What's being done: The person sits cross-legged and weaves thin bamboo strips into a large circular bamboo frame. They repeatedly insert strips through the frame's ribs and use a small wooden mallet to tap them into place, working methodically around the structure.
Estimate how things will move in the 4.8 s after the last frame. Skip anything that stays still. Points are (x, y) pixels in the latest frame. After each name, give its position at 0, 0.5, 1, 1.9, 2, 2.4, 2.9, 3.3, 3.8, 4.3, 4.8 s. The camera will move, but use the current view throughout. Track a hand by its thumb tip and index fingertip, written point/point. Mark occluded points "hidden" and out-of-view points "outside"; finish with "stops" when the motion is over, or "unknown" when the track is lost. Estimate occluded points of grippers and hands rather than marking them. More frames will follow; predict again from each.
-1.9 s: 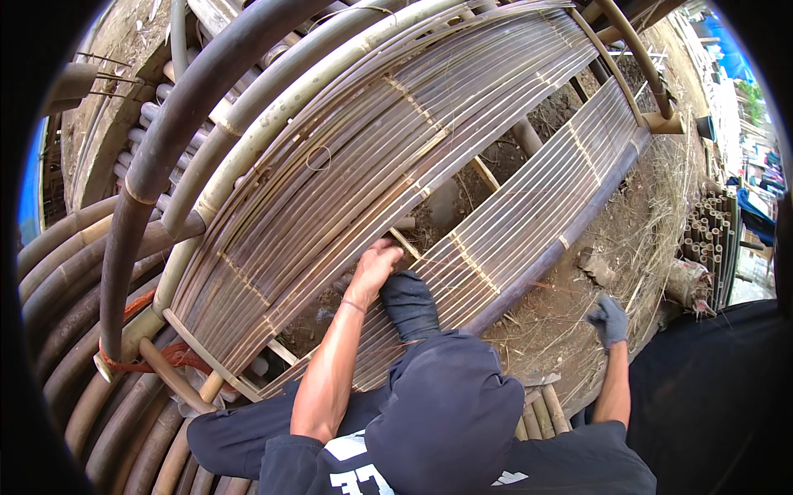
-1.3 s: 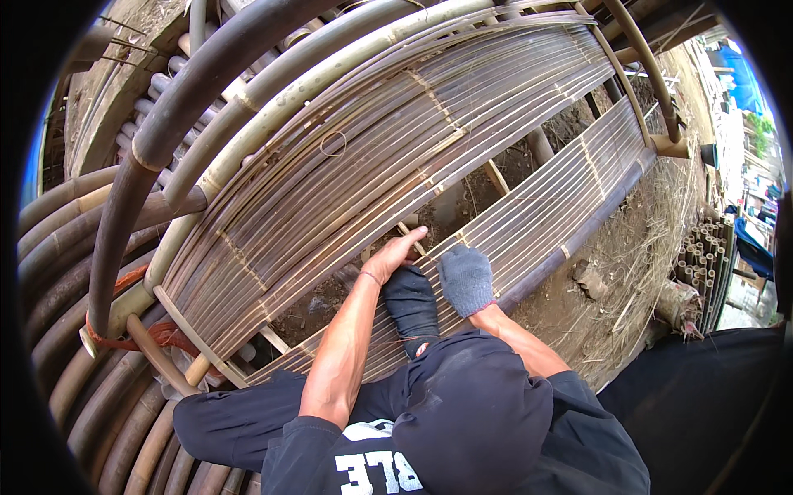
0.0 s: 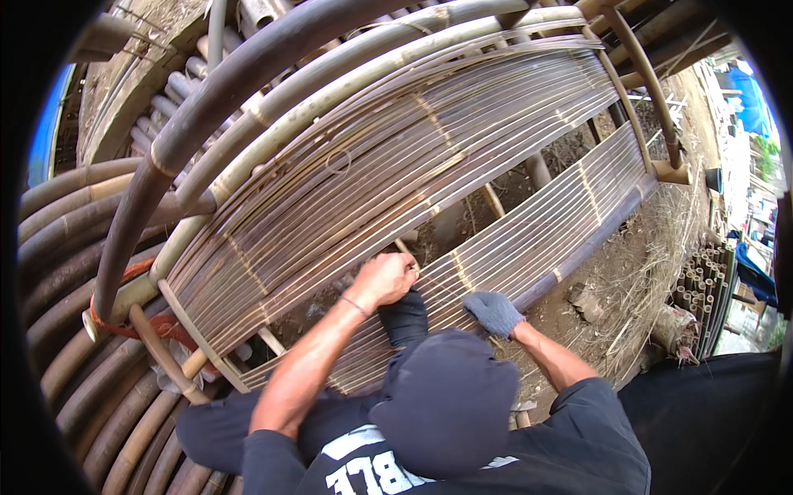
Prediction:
thin binding strip: hidden hidden hidden (600, 231) (600, 226) (547, 229) (511, 201) (482, 218) (544, 239) (502, 220) (501, 238)
left hand: (415, 270)/(412, 262) (272, 50)/(242, 42) (271, 51)/(241, 52) (518, 245)/(526, 221) (514, 238)/(522, 223) (524, 234)/(525, 228) (459, 213)/(455, 208) (479, 223)/(474, 221) (484, 215)/(470, 210) (489, 190)/(479, 197) (485, 225)/(482, 222)
right hand: (476, 300)/(478, 309) (567, 309)/(573, 297) (553, 243)/(563, 222) (655, 252)/(650, 251) (660, 229)/(656, 226) (560, 253)/(573, 218) (561, 173)/(565, 183) (493, 215)/(491, 212) (610, 273)/(613, 271) (525, 236)/(530, 223) (518, 246)/(515, 248)

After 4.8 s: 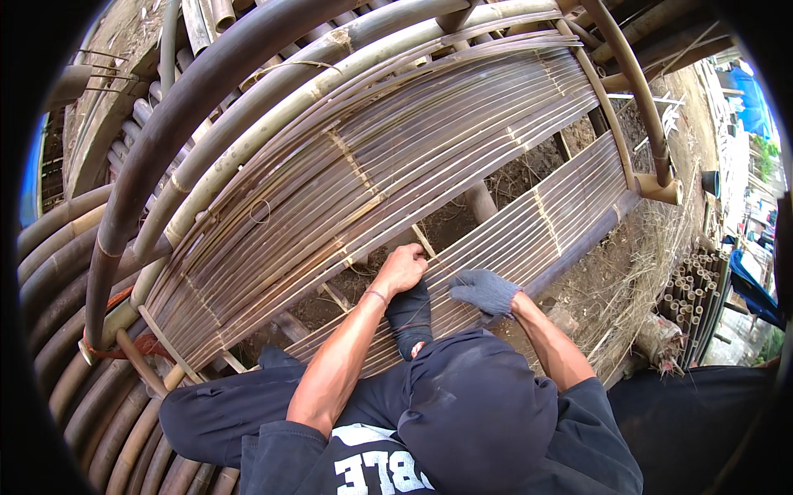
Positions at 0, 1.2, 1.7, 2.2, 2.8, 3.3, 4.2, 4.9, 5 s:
thin binding strip: (439, 273) (457, 282) (456, 270) (458, 271) hidden hidden hidden hidden hidden
left hand: (422, 260)/(423, 253) (508, 320)/(505, 312) (437, 285)/(427, 260) (441, 269)/(435, 245) (301, 21)/(251, 22) (277, 27)/(239, 23) (571, 171)/(585, 135) (539, 173)/(532, 167) (539, 173)/(533, 176)
right hand: (453, 285)/(455, 284) (448, 274)/(451, 274) (478, 258)/(482, 268) (484, 284)/(487, 291) (596, 318)/(601, 324) (601, 228)/(604, 223) (617, 195)/(612, 205) (542, 167)/(539, 168) (547, 167)/(543, 168)

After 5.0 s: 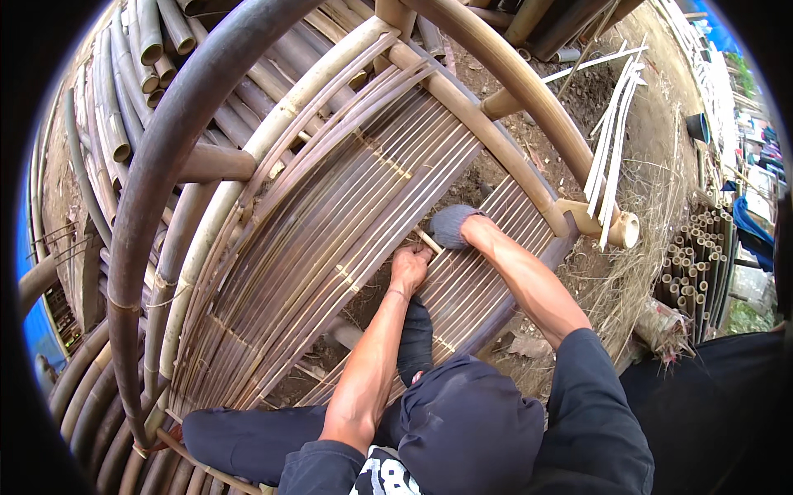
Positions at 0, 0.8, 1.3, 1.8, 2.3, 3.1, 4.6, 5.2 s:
long thin bamboo slat: (325, 323) (325, 323) (325, 323) (325, 323) (325, 323) (325, 323) (290, 361) (298, 389)
thin binding strip: (431, 250) (525, 289) (440, 254) (455, 262) (491, 250) (461, 238) hidden hidden
left hand: (428, 251)/(428, 250) (417, 227)/(417, 229) (422, 218)/(420, 227) (443, 261)/(428, 243) (451, 257)/(453, 251) (442, 262)/(431, 255) (310, 345)/(304, 346) (339, 356)/(333, 366)
right hand: (437, 240)/(440, 235) (661, 350)/(666, 347) (453, 259)/(460, 251) (469, 261)/(469, 261) (530, 251)/(523, 255) (519, 206)/(503, 206) (419, 200)/(416, 184) (429, 203)/(427, 192)

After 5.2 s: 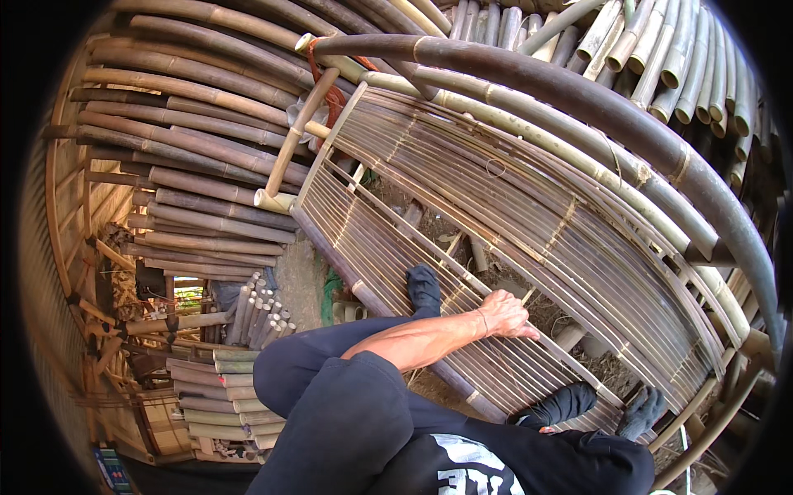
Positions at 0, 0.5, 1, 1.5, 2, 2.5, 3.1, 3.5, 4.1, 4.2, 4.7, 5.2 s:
long thin bamboo slat: (465, 277) (464, 287) (530, 333) (554, 345) (600, 381) stops
thin binding strip: hidden hidden hidden hidden hidden outside (589, 436) (632, 446) (609, 386) (613, 383) (605, 429) (575, 453)
left hand: (535, 339)/(507, 323) (526, 342)/(501, 329) (503, 328)/(500, 306) (511, 369)/(542, 333) (580, 373)/(610, 360) (591, 428)/(614, 428) (561, 468)/(563, 461) (606, 450)/(631, 440) (610, 383)/(612, 377) (612, 383)/(609, 378) (616, 400)/(615, 395) (608, 396)/(597, 391)
right hand: (643, 392)/(649, 389) (641, 412)/(642, 411) (639, 407)/(632, 414) (642, 436)/(648, 431) (598, 430)/(603, 427) outside (576, 490)/(580, 485) (635, 457)/(632, 454) (617, 388)/(614, 386) (620, 389)/(618, 386) (583, 468)/(591, 464) outside

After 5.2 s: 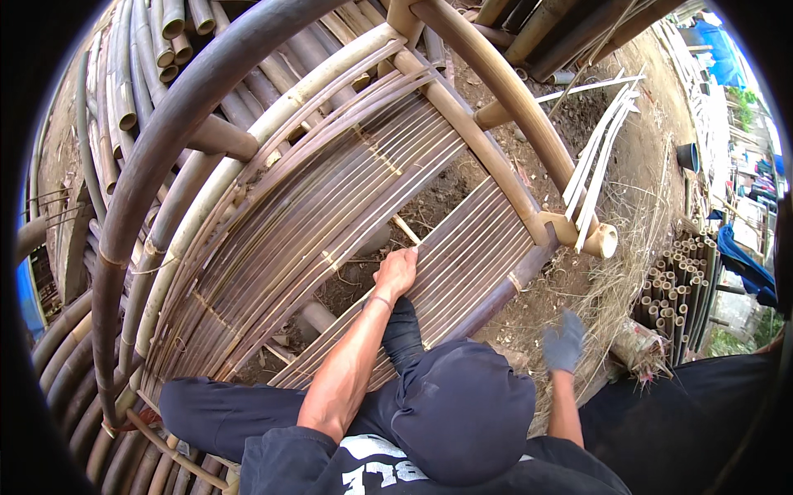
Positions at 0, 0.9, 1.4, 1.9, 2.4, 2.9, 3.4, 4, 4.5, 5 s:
thin binding strip: hidden hidden hidden hidden hidden (311, 365) (304, 340) (317, 330) (299, 340) (345, 357)
thin binding strip: (483, 287) (431, 229) (419, 275) hidden hidden hidden hidden hidden hidden hidden
left hand: (414, 250)/(410, 257) (416, 252)/(411, 248) (416, 251)/(413, 256) (351, 298)/(351, 290) (311, 377)/(313, 372) (308, 403)/(313, 399) (304, 391)/(303, 385) (293, 351)/(302, 342) (294, 350)/(297, 346) (282, 350)/(285, 342)
right hand: (550, 331)/(565, 315) (481, 185)/(462, 201) (437, 296)/(444, 297) (526, 281)/(530, 279) (479, 295)/(486, 289) (319, 359)/(319, 354) (314, 304)/(314, 279) (345, 307)/(348, 307) (302, 337)/(301, 324) (431, 384)/(433, 373)

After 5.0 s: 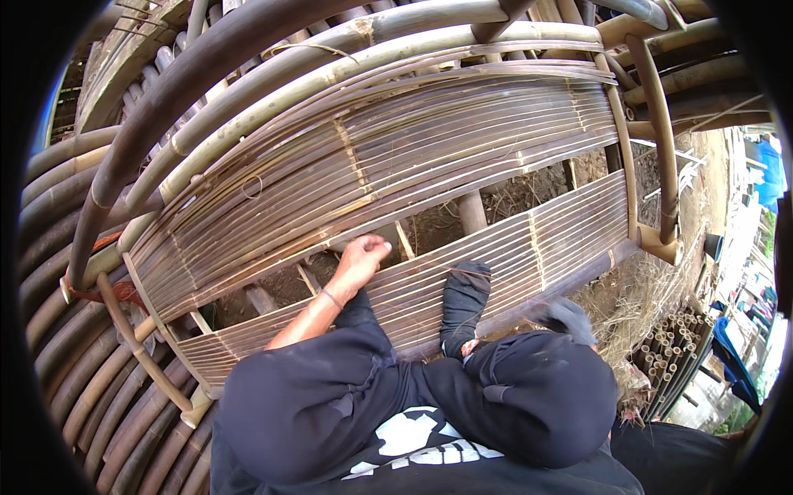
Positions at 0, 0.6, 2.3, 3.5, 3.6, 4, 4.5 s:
thin binding strip: hidden hidden hidden (340, 302) (343, 302) (356, 294) (336, 279)
thin binding strip: (465, 273) (420, 254) hidden hidden hidden hidden hidden
left hand: (388, 245)/(384, 240) (400, 224)/(409, 236) (237, 270)/(232, 262) (333, 306)/(335, 299) (334, 309)/(339, 302) (336, 311)/(336, 304) (341, 307)/(340, 293)
right hand: (541, 323)/(540, 315) (433, 266)/(443, 257) (604, 232)/(606, 237) (346, 318)/(355, 312) (345, 317)/(354, 321) (366, 308)/(374, 300) (346, 301)/(339, 272)

